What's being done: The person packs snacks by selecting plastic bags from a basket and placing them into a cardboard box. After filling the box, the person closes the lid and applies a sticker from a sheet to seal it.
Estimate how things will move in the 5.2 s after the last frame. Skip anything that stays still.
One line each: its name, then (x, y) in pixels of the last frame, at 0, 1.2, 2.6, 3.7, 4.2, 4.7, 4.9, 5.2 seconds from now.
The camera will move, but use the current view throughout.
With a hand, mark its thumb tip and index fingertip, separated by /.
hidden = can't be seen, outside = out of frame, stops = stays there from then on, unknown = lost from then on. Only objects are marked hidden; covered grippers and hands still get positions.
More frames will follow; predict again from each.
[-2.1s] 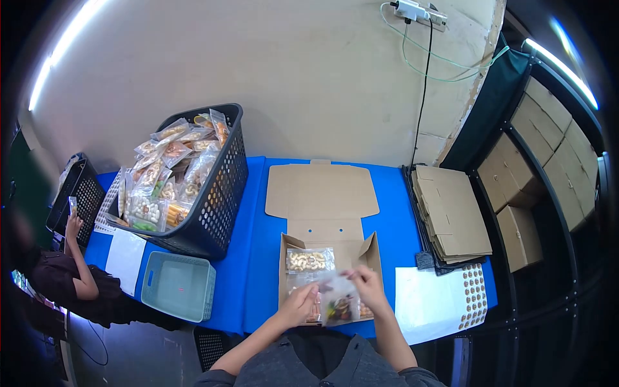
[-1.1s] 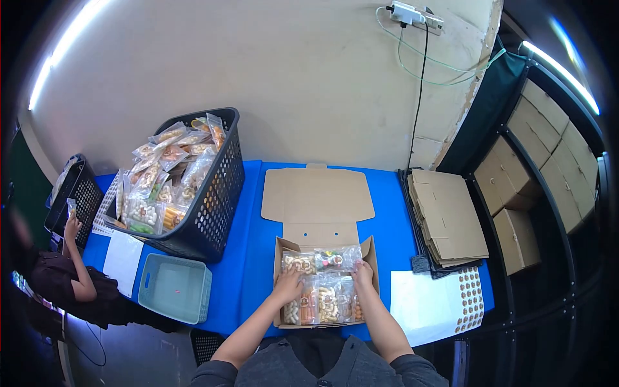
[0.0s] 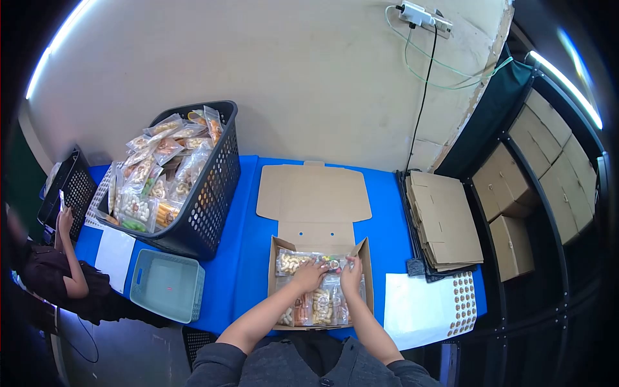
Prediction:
clear bag of white snacks: hidden (169, 189) (320, 281) (322, 291) (314, 282) (315, 299) (313, 311) (326, 281)
left hand: (325, 277)/(327, 267) (162, 183)/(169, 174) (318, 292)/(309, 271) (325, 310)/(318, 282) (319, 299)/(307, 271) (311, 291)/(313, 284) (308, 287)/(312, 286) (297, 279)/(299, 262)
right hand: (346, 267)/(348, 261) (361, 270)/(354, 267) (321, 287)/(321, 272) (318, 292)/(320, 281) (321, 287)/(325, 268) (319, 290)/(317, 288) (325, 289)/(316, 291) (345, 276)/(333, 262)

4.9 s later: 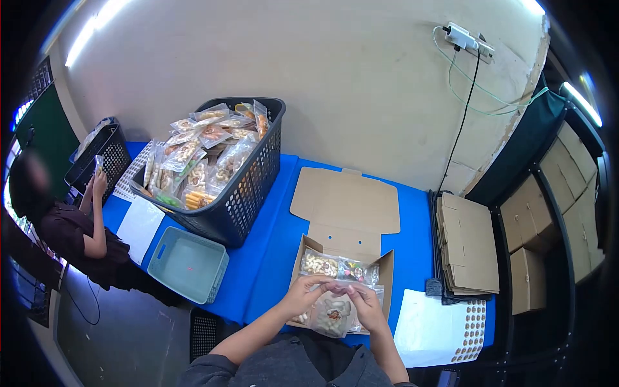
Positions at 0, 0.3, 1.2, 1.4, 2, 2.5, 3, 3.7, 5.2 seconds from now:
clear bag of white snacks: (334, 310) (358, 281) (353, 289) (355, 289) (339, 301) (338, 317) (346, 304) (361, 289) (351, 270)
left hand: (333, 285)/(336, 285) (325, 275)/(329, 260) (346, 299)/(360, 286) (333, 283)/(339, 262) (346, 297)/(347, 291) (334, 295)/(347, 294) (336, 292)/(339, 283) (317, 287)/(320, 271) (230, 167)/(232, 165)
right hand: (349, 290)/(340, 291) (371, 279)/(361, 265) (371, 287)/(361, 281) (376, 276)/(364, 270) (342, 283)/(353, 272) (359, 288)/(342, 289) (340, 292)/(338, 281) (385, 276)/(382, 276) (365, 283)/(365, 283)

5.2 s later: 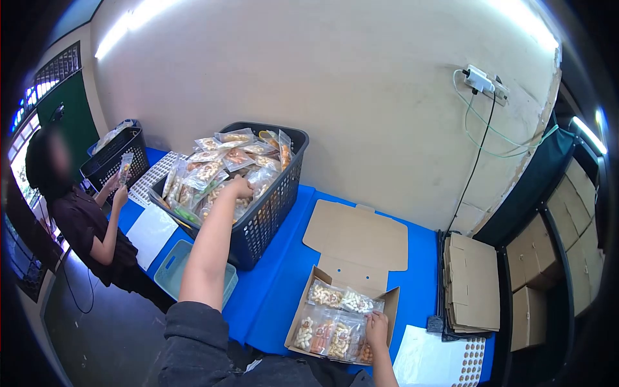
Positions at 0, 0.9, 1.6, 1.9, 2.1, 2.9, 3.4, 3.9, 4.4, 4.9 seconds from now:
clear bag of brown snacks: (242, 193) (378, 266) (354, 303) (346, 309) (342, 311) (340, 318) (340, 329) (359, 315) (350, 325) (341, 331)
left hand: (251, 192)/(252, 191) (345, 284)/(356, 274) (354, 307)/(358, 297) (344, 308)/(348, 306) (336, 305)/(341, 304) (337, 315)/(336, 302) (346, 322)/(344, 302) (330, 303)/(335, 293) (350, 336)/(356, 315) (337, 317)/(337, 291)
right hand: (369, 317)/(369, 316) (378, 307)/(383, 291) (363, 304)/(361, 296) (353, 313)/(353, 303) (355, 312)/(352, 305) (347, 315)/(351, 303) (355, 316)/(349, 319) (369, 314)/(362, 305) (353, 316)/(378, 297) (362, 319)/(360, 317)

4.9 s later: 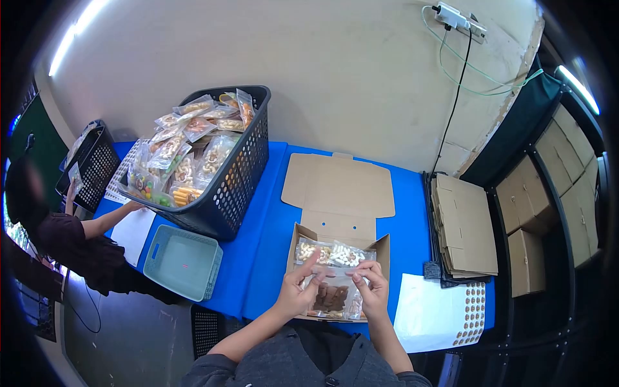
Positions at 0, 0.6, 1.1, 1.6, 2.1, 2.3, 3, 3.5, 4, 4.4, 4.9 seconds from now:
clear bag of brown snacks: (333, 291) (333, 285) (333, 286) (344, 281) (339, 270) stops
left hand: (323, 277)/(319, 249) (337, 296)/(327, 253) (326, 286)/(331, 267) (333, 295)/(332, 274) (297, 250)/(293, 237) (277, 236)/(279, 229) (296, 227)/(298, 224) (296, 212)/(308, 215) (307, 219)/(307, 223) (312, 235)/(300, 214) (306, 276)/(300, 254)
right hand: (351, 277)/(349, 275) (338, 284)/(339, 273) (343, 278)/(346, 283) (380, 267)/(369, 266) (379, 277)/(386, 268) (391, 261)/(398, 253) (368, 230)/(371, 228) (388, 222)/(374, 226) (382, 233)/(385, 231) (377, 253)/(390, 241) (378, 286)/(388, 266)

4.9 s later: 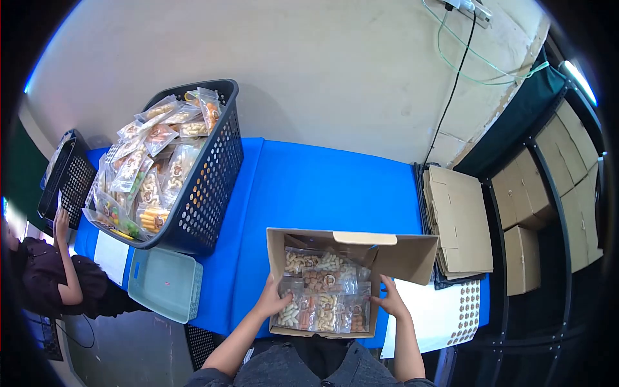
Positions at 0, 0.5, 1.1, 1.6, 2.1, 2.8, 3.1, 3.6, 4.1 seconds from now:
cardboard box with hinged lid: (324, 283) (330, 284) (327, 288) (326, 267) (326, 262) (327, 261) (328, 261) (327, 261) (327, 254)
left hand: (290, 293)/(282, 269) (266, 273)/(271, 265) (287, 306)/(274, 285) (282, 293)/(276, 280) (274, 290)/(274, 279) (281, 292)/(273, 279) (282, 291)/(275, 280) (273, 286)/(276, 280) (287, 291)/(269, 277)
right hand: (368, 299)/(379, 275) (407, 271)/(402, 266) (366, 296)/(378, 282) (364, 282)/(377, 270) (327, 316)/(325, 289) (327, 313)/(326, 288) (329, 314)/(326, 296) (328, 318)/(322, 297) (333, 306)/(330, 293)

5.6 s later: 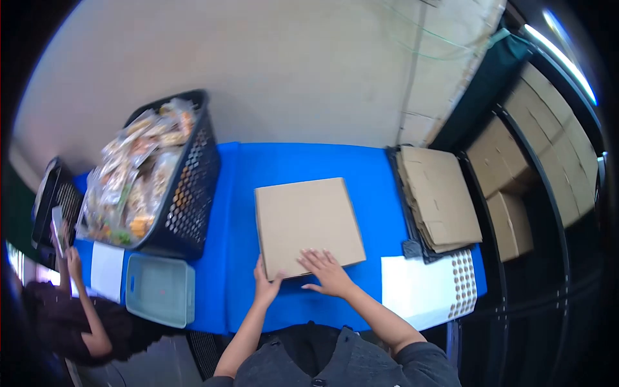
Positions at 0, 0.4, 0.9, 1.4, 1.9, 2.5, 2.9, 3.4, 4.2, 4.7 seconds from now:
small round sticker: hidden hidden hidden hidden hidden hidden hidden hidden (457, 301) (337, 281)
left hand: (285, 273)/(257, 255) (281, 268)/(268, 247) (280, 268)/(269, 247) (281, 269)/(268, 248) (281, 269)/(268, 248) (281, 269)/(268, 249) (280, 267)/(267, 249) (281, 268)/(266, 250) (284, 273)/(270, 254) (314, 283)/(324, 258)
right hand: (306, 281)/(301, 259) (405, 272)/(412, 265) (450, 312)/(451, 314) (451, 301)/(448, 306) (456, 310)/(455, 313) (454, 308)/(456, 311) (451, 306)/(455, 309) (457, 308)/(458, 312) (454, 298)/(457, 301) (339, 281)/(343, 279)

